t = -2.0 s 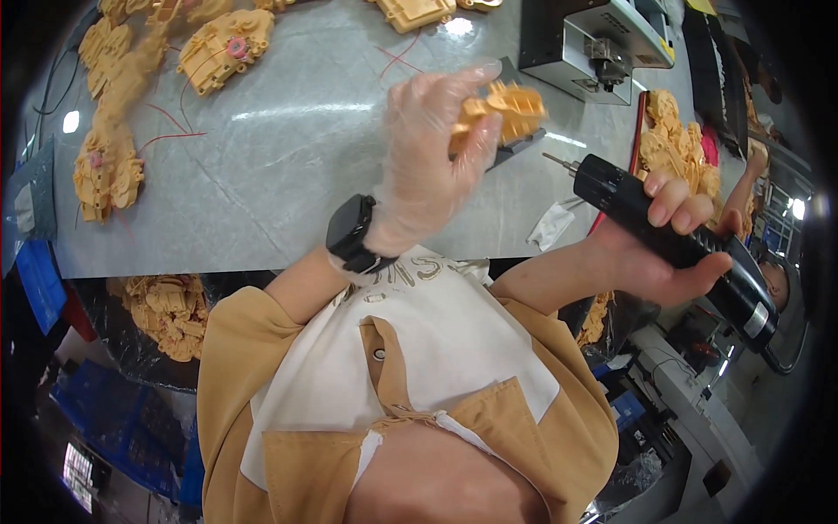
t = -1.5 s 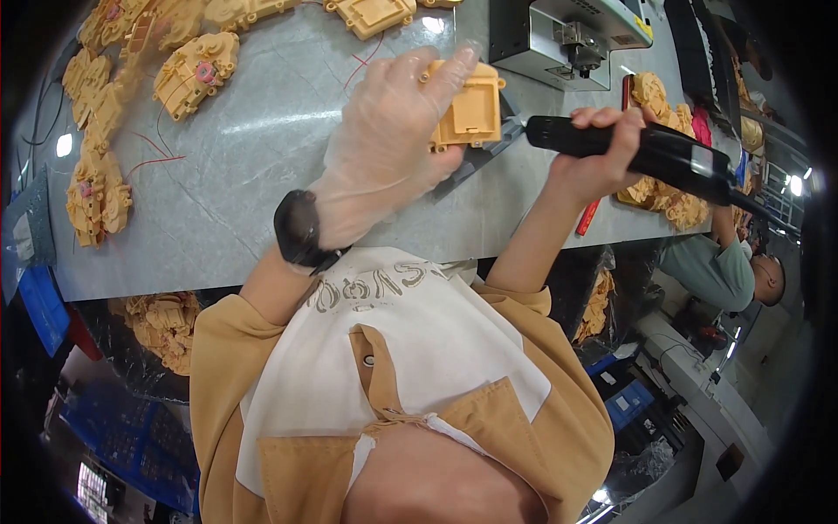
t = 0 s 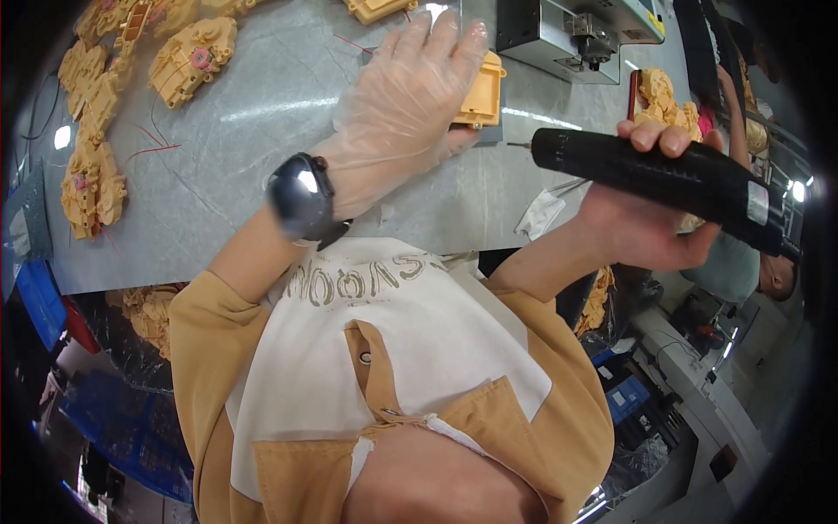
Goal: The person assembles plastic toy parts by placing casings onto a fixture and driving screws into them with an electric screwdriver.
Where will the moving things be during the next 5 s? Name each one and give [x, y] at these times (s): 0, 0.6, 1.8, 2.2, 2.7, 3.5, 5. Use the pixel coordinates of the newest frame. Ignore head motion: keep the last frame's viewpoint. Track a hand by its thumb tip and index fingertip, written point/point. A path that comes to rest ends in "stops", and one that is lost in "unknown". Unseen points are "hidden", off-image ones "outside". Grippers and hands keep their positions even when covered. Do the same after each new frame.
black electric screwdriver: [655, 177] [668, 163] [580, 15] [576, 5] outside outside [635, 57]
yellow plastic toy casing: [461, 89] [454, 86] [448, 88] [451, 88] hidden hidden [434, 90]
left hand: [459, 118]/[484, 29] [468, 134]/[483, 21] [455, 129]/[435, 31] [454, 124]/[434, 27] unknown
right hand: [721, 249]/[716, 130] [759, 258]/[752, 115] [749, 111]/outside [756, 107]/outside [750, 91]/outside unknown

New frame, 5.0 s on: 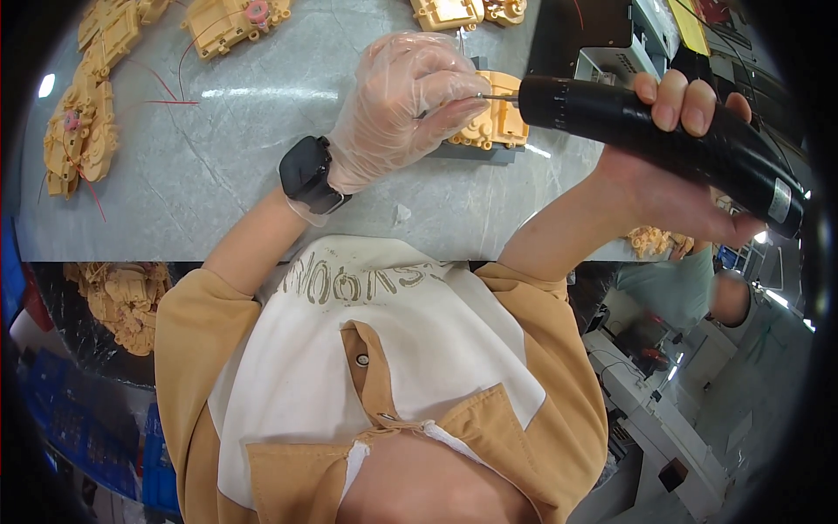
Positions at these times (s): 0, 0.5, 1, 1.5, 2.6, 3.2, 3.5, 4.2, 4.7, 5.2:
black electric screwdriver: [661, 134] [661, 129] [659, 129] [654, 127] hidden [648, 105] [649, 94] [654, 88] [650, 81] [642, 75]
left hand: [469, 103]/[475, 90] [467, 103]/[472, 88] [466, 105]/[471, 89] [470, 114]/[470, 100] [482, 145]/[464, 52] [481, 146]/[466, 66] unknown
right hand: [760, 240]/[747, 112] [761, 241]/[745, 113] [756, 241]/[740, 103] [739, 176]/[723, 98] unknown

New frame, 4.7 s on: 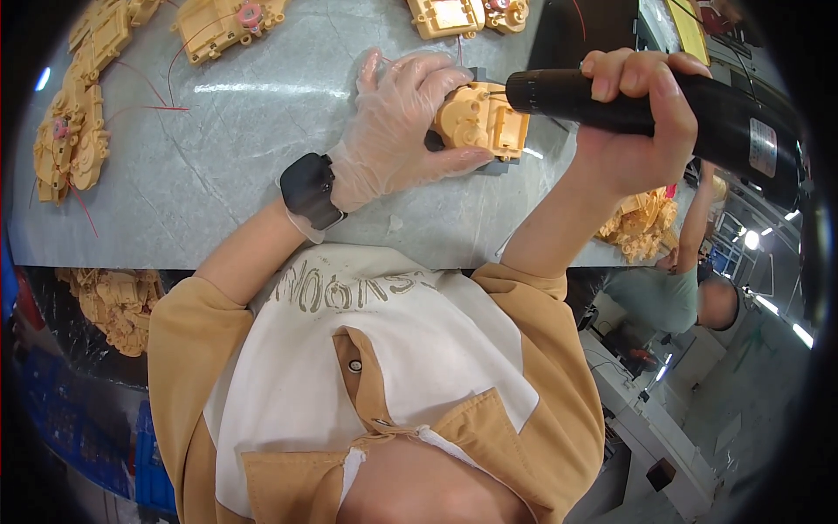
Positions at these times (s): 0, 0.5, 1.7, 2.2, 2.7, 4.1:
black electric screwdriver: [652, 106] [645, 101] [606, 100] [664, 285] [636, 268] [614, 256]
yellow plastic toy casing: [482, 121] [482, 123] [483, 125] [500, 110] [99, 236] hidden
yellow plastic toy casing: [54, 147] [54, 147] [54, 147] [54, 147] [54, 147] [493, 114]
left hand: [475, 157]/[466, 79] [474, 156]/[462, 79] [484, 159]/[482, 79] [479, 131]/[481, 49] [114, 275]/[81, 252] [454, 92]/[467, 39]
right hand: [667, 92]/[679, 59] [643, 79]/[668, 44] [615, 107]/[637, 75] [700, 333]/[718, 319] [671, 280]/[687, 262] [636, 253]/[651, 231]

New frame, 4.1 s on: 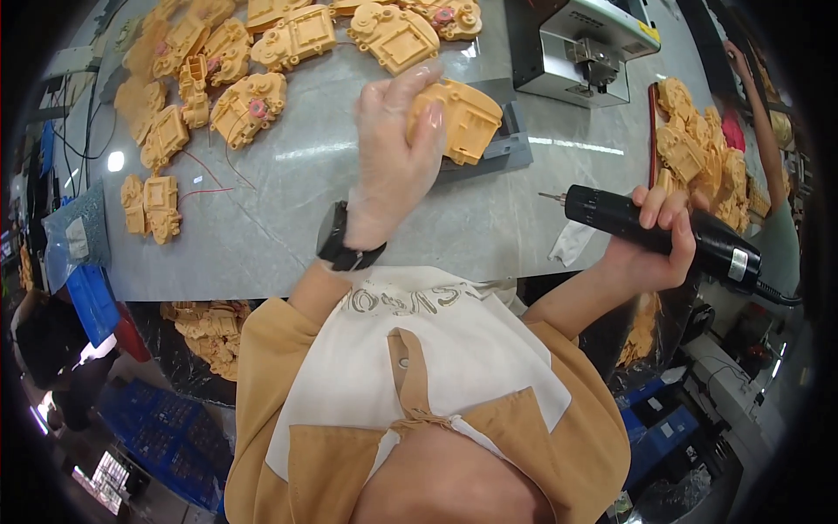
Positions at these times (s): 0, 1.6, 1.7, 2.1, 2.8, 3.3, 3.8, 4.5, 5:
black electric screwdriver: [661, 232] [639, 205] [643, 209] [680, 216] [694, 150] [646, 182] [648, 194] [668, 211] [641, 178]
yellow plastic toy casing: [454, 121] [474, 150] [470, 156] [471, 152] [477, 135] [467, 133] [467, 133] [464, 135] [474, 138]
left hand: [424, 114]/[414, 64] [443, 172]/[485, 105] [449, 189]/[496, 120] [482, 196]/[505, 104] [464, 185]/[462, 107] [470, 191]/[467, 168] [466, 196]/[469, 184] [472, 193]/[439, 105] [472, 196]/[442, 102]
right hand: [683, 220]/[698, 189] [644, 184]/[661, 158] [650, 191]/[667, 166] [691, 196]/[711, 170] [687, 118]/[709, 101] [711, 204]/[732, 136] [727, 222]/[745, 159] [721, 231]/[758, 162] [639, 164]/[666, 101]

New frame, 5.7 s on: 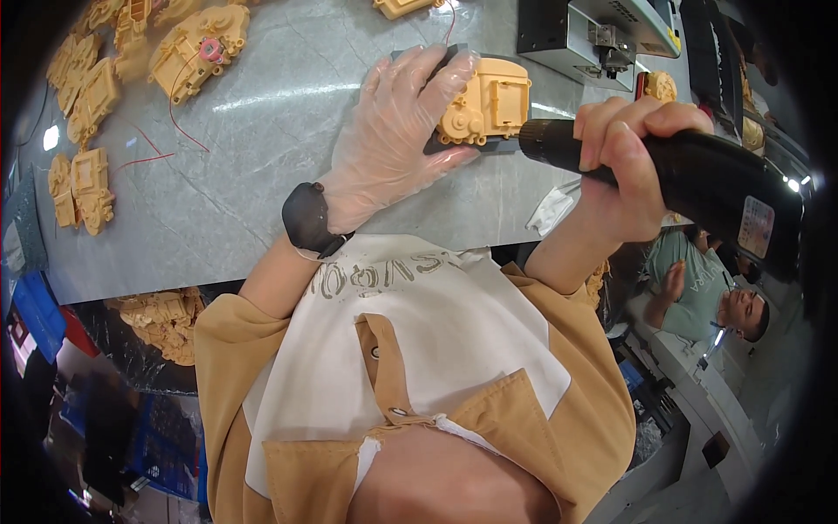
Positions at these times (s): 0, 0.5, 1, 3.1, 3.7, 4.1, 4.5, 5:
black electric screwdriver: [663, 166] [728, 146] [671, 212] [670, 163] [655, 143] [654, 142] [650, 134] [667, 99]
left hand: [468, 151]/[474, 61] [469, 145]/[483, 59] [464, 150]/[478, 63] [469, 150]/[475, 73] [463, 125]/[457, 105] [458, 122]/[457, 103] [460, 128]/[463, 99] [472, 146]/[461, 64]
right hand: [614, 127]/[664, 113] [741, 126]/[751, 121] [669, 200]/[729, 161] [703, 167]/[743, 131] [692, 146]/[730, 101] [684, 144]/[725, 96] [677, 134]/[714, 73] [658, 67]/[692, 33]

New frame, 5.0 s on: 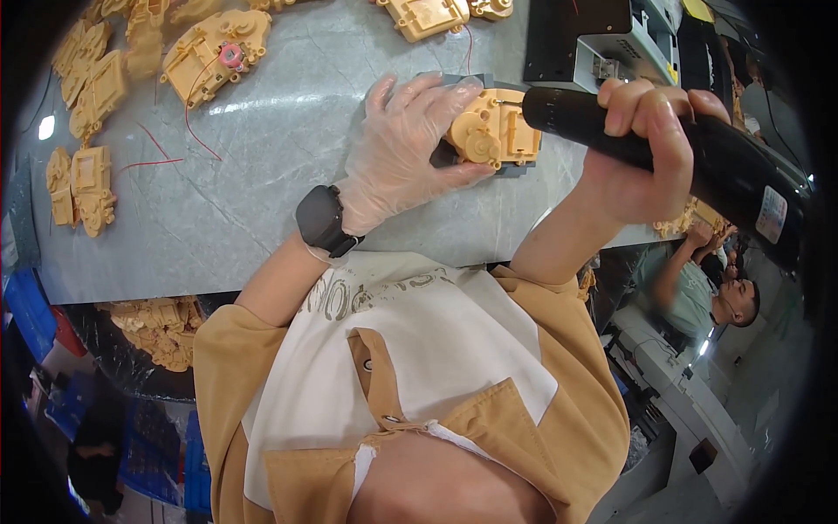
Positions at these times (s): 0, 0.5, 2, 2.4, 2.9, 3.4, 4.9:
black electric screwdriver: [665, 147] [640, 98] [629, 195] [630, 214] [611, 155] [598, 167] [624, 211]
left hand: [479, 170]/[475, 92] [478, 169]/[473, 90] [110, 401]/[98, 329] [42, 252]/[79, 81] [58, 185]/[123, 32] [181, 136]/[79, 124] [525, 171]/[597, 110]
right hand: [661, 118]/[695, 88] [623, 66]/[652, 30] [657, 185]/[658, 174] [636, 191]/[637, 185] [633, 144]/[624, 138] [619, 157]/[613, 145] [609, 173]/[649, 174]

